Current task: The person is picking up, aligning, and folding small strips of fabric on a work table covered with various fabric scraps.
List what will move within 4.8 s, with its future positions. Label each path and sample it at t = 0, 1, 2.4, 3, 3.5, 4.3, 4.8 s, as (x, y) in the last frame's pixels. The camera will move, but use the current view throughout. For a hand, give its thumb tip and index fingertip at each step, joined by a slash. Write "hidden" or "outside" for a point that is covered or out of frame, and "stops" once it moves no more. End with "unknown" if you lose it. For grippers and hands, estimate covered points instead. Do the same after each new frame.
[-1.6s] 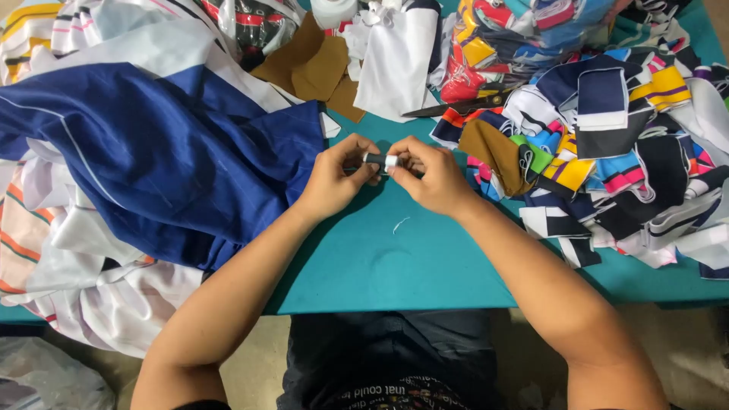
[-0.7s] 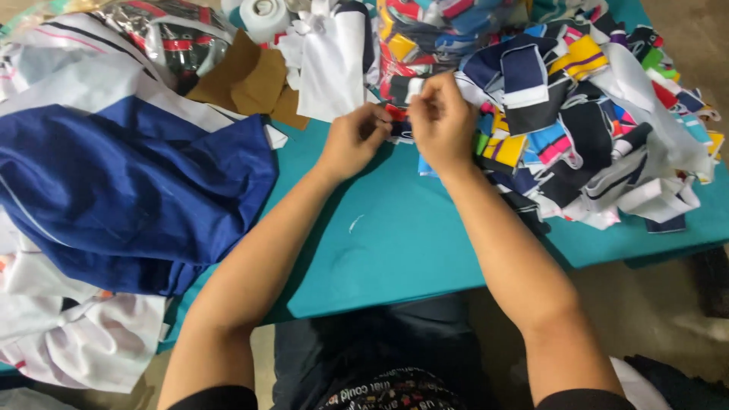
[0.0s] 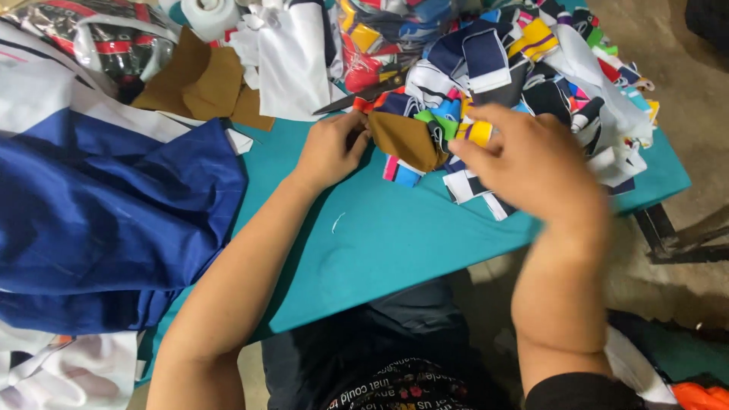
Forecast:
navy fabric strip with white ends: (485, 59) (485, 59) (258, 100) (273, 164) (273, 159) (284, 180) (289, 186)
brown fabric piece: (404, 139) (412, 159) (420, 149) (418, 152) (416, 152) (384, 153) (395, 162)
left hand: (367, 134)/(369, 128) (379, 154)/(394, 149) (218, 83)/(212, 86) (292, 158)/(289, 159) (282, 155)/(285, 155) (293, 169)/(294, 169) (299, 173)/(297, 178)
right hand: (458, 146)/(468, 123) (461, 141)/(469, 140) (450, 152)/(451, 143) (450, 155)/(446, 154) (449, 157)/(446, 155) (403, 186)/(381, 161) (300, 177)/(291, 156)

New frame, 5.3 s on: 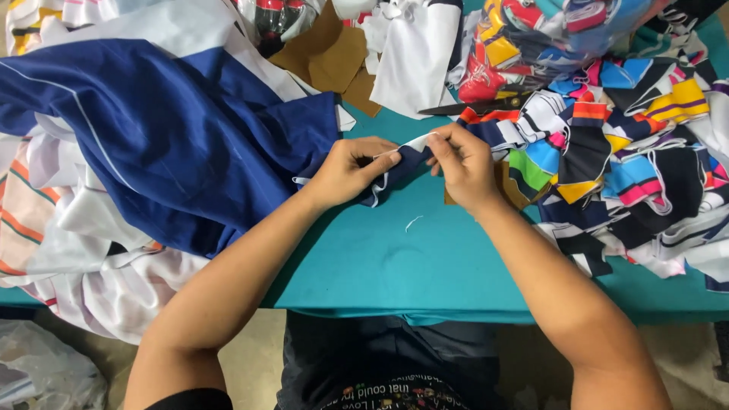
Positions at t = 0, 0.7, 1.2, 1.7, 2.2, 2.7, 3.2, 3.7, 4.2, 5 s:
navy fabric strip with white ends: (399, 165) (405, 189) (401, 192) (400, 187) (399, 182) (400, 187) (400, 188) (401, 190) (402, 190) (401, 177)
left hand: (398, 157)/(406, 161) (394, 157)/(399, 149) (398, 153)/(400, 170) (394, 154)/(399, 155) (397, 157)/(400, 150) (395, 161)/(393, 154) (395, 163)/(397, 157) (396, 164)/(397, 158) (396, 165)/(399, 160) (389, 153)/(393, 152)
right hand: (433, 136)/(426, 145) (413, 149)/(414, 160) (412, 143)/(420, 167) (408, 151)/(412, 166) (399, 169)/(405, 131) (401, 164)/(429, 183) (402, 168)/(428, 184) (402, 170)/(430, 185) (402, 169)/(433, 185) (410, 161)/(418, 153)

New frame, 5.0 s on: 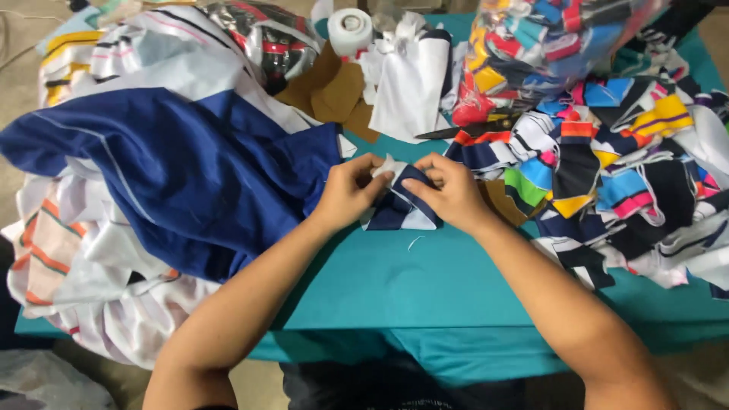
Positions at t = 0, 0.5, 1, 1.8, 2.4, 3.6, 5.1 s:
navy fabric strip with white ends: (400, 198) (402, 203) (403, 201) (399, 212) (404, 211) (397, 159) (408, 149)
left hand: (387, 176)/(390, 174) (392, 177)/(395, 179) (391, 173)/(396, 178) (398, 178)/(401, 184) (397, 181)/(401, 180) (316, 113)/(317, 122) (315, 133)/(320, 136)
right hand: (408, 182)/(415, 174) (404, 178)/(404, 189) (408, 169)/(402, 185) (402, 180)/(424, 210) (402, 182)/(412, 203) (465, 204)/(461, 201) (499, 156)/(507, 150)

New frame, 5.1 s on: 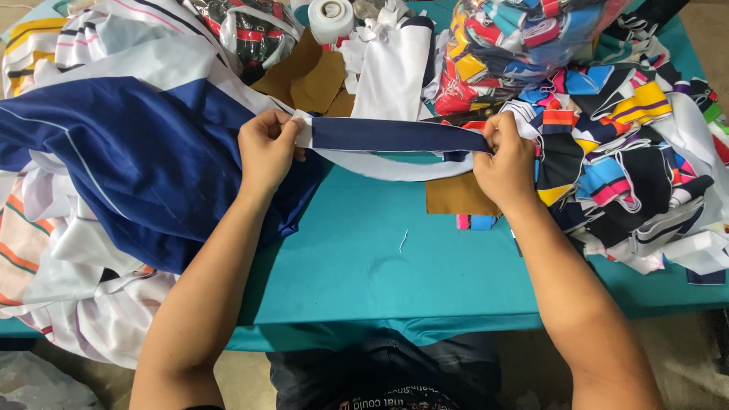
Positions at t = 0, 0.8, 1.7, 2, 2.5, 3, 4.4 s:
navy fabric strip with white ends: (393, 139) (390, 147) (380, 140) (393, 151) (394, 151) (404, 143) (419, 137)
left hand: (298, 124)/(303, 127) (293, 122)/(298, 126) (283, 111)/(289, 114) (304, 124)/(308, 128) (298, 120)/(302, 124) (305, 123)/(312, 126) (313, 129)/(312, 127)
right hand: (484, 145)/(492, 139) (469, 170)/(470, 166) (465, 151)/(469, 157) (467, 147)/(472, 156) (475, 147)/(479, 157) (489, 123)/(490, 118) (511, 116)/(515, 103)

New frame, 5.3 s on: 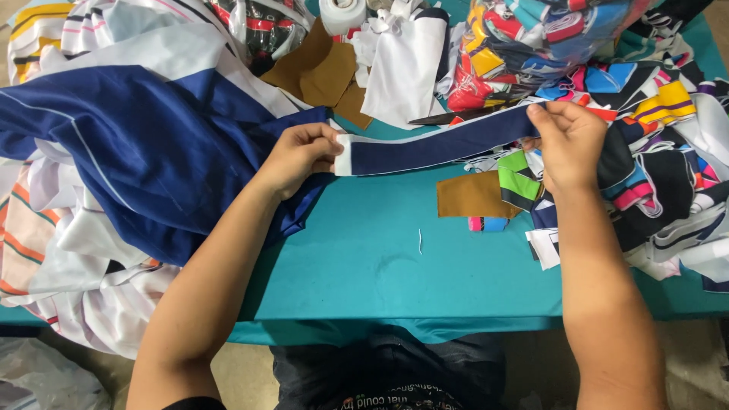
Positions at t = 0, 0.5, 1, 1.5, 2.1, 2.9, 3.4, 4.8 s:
navy fabric strip with white ends: (439, 147) (444, 155) (451, 164) (456, 173) (452, 176) (459, 159) (444, 155) (447, 156)
left hand: (342, 148)/(340, 146) (356, 176)/(364, 175) (385, 187)/(390, 158) (403, 239)/(436, 205) (375, 190)/(408, 184) (394, 216)/(392, 210) (376, 192)/(369, 169) (369, 168)/(374, 182)
right hand: (530, 107)/(535, 106) (522, 108)/(525, 121) (524, 111)/(525, 111) (522, 114)/(524, 116) (520, 118)/(520, 117) (528, 112)/(527, 113) (534, 106)/(541, 105) (539, 114)/(540, 109)

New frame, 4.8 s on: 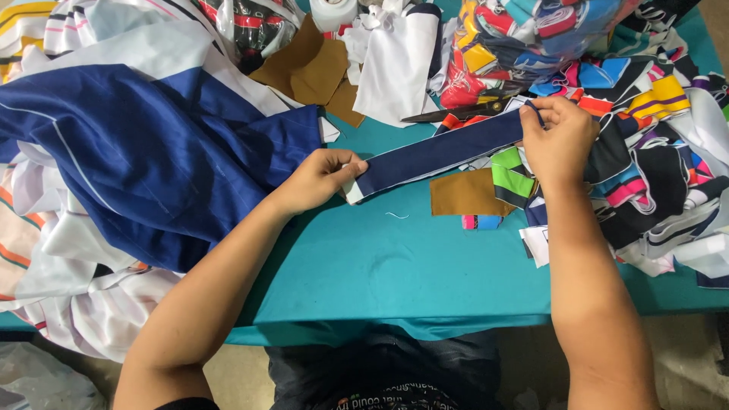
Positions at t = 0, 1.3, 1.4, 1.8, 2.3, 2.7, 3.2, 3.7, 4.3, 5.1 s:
navy fabric strip with white ends: (442, 153) (438, 145) (438, 146) (445, 133) (434, 143) (370, 161) (359, 164) (354, 163) (381, 165) (384, 163)
left hand: (363, 165)/(368, 180) (346, 158)/(348, 152) (347, 158)/(351, 137) (358, 159)/(355, 147) (356, 165)/(358, 150) (356, 154)/(358, 160) (355, 145)/(351, 165) (354, 150)/(356, 161) (359, 161)/(365, 154) (358, 159)/(362, 155)
right hand: (535, 109)/(536, 103) (522, 107)/(528, 105) (521, 108)/(527, 107) (541, 95)/(548, 92) (512, 90)/(512, 94) (371, 143)/(377, 136) (362, 150)/(366, 149) (370, 157)/(359, 151) (379, 163)/(379, 163) (394, 167)/(394, 161)

